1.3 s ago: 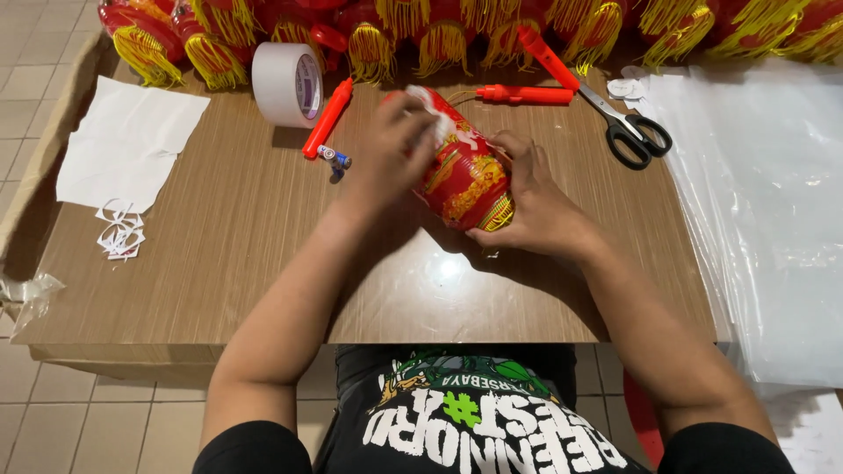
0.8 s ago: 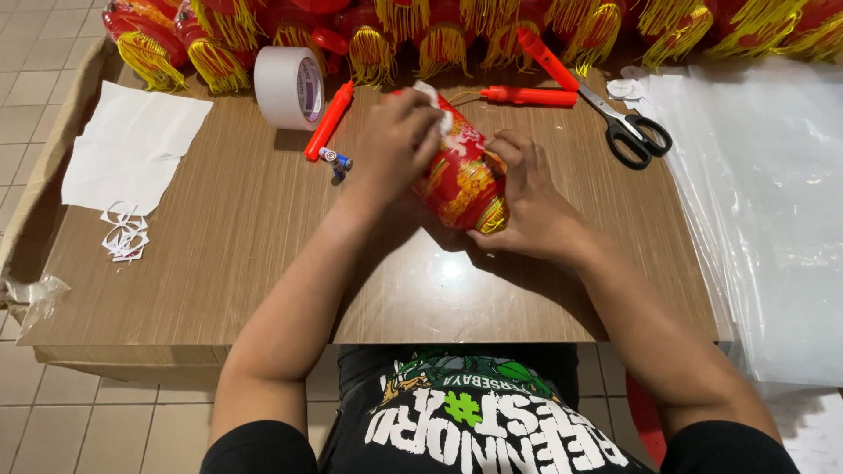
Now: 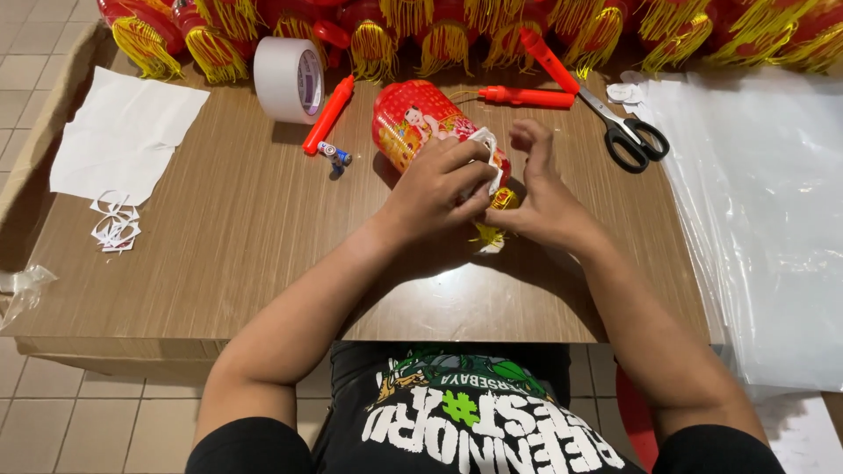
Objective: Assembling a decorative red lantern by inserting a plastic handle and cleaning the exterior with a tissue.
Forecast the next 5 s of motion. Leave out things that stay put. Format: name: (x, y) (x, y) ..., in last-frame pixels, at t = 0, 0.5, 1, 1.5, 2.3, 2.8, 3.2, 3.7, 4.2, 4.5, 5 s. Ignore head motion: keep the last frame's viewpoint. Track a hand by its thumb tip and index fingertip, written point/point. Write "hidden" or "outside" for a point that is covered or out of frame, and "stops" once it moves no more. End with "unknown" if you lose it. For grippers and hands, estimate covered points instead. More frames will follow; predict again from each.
red decorated lantern with gold tassel: (435, 142) (451, 172) (437, 168) (441, 177) (447, 178) (455, 166) (448, 145) (450, 159) (449, 155) (449, 152) (461, 182)
crumpled white tissue: (486, 153) (429, 106) (471, 141) (412, 102) (440, 111) (411, 95) (496, 150) (394, 98) (472, 128) (470, 129) (424, 111)
left hand: (493, 187)/(491, 181) (434, 123)/(434, 121) (472, 157)/(472, 155) (413, 106)/(414, 110) (444, 130)/(443, 130) (419, 111)/(422, 109) (498, 179)/(501, 167) (394, 91)/(401, 97) (474, 150)/(474, 137) (474, 153)/(476, 142) (419, 109)/(426, 104)
right hand: (470, 222)/(510, 134) (467, 243)/(486, 151) (470, 245)/(488, 153) (464, 248)/(482, 157) (467, 252)/(484, 156) (469, 224)/(502, 143) (473, 230)/(507, 133) (469, 243)/(496, 143) (466, 238)/(498, 143) (477, 238)/(498, 150) (477, 210)/(508, 155)

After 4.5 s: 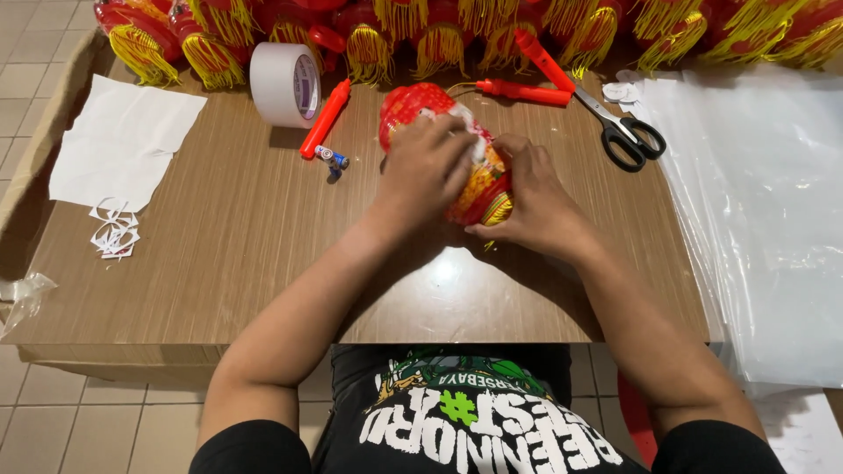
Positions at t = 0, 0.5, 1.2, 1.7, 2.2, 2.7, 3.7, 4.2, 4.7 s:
red decorated lantern with gold tassel: (445, 153) (458, 182) (489, 185) (481, 159) (479, 189) (492, 177) (495, 155) (475, 156) (497, 128)
crumpled white tissue: (466, 129) (420, 111) (442, 103) (425, 90) (428, 105) (428, 98) (451, 113) (417, 109) (412, 115)
red plastic lantern handle: (523, 91) (523, 91) (523, 91) (454, 60) (448, 81) (447, 82) (407, 154) (390, 184) (416, 174)
left hand: (470, 153)/(472, 142) (415, 110)/(422, 105) (437, 121)/(450, 104) (414, 110)/(429, 96) (423, 114)/(440, 103) (423, 114)/(437, 102) (459, 131)/(453, 122) (416, 117)/(420, 109) (424, 122)/(425, 116)
right hand: (474, 238)/(495, 150) (474, 210)/(504, 155) (491, 180)/(511, 125) (505, 195)/(521, 109) (523, 215)/(501, 123) (519, 207)/(516, 111) (483, 204)/(493, 123) (474, 210)/(491, 125) (492, 190)/(537, 85)

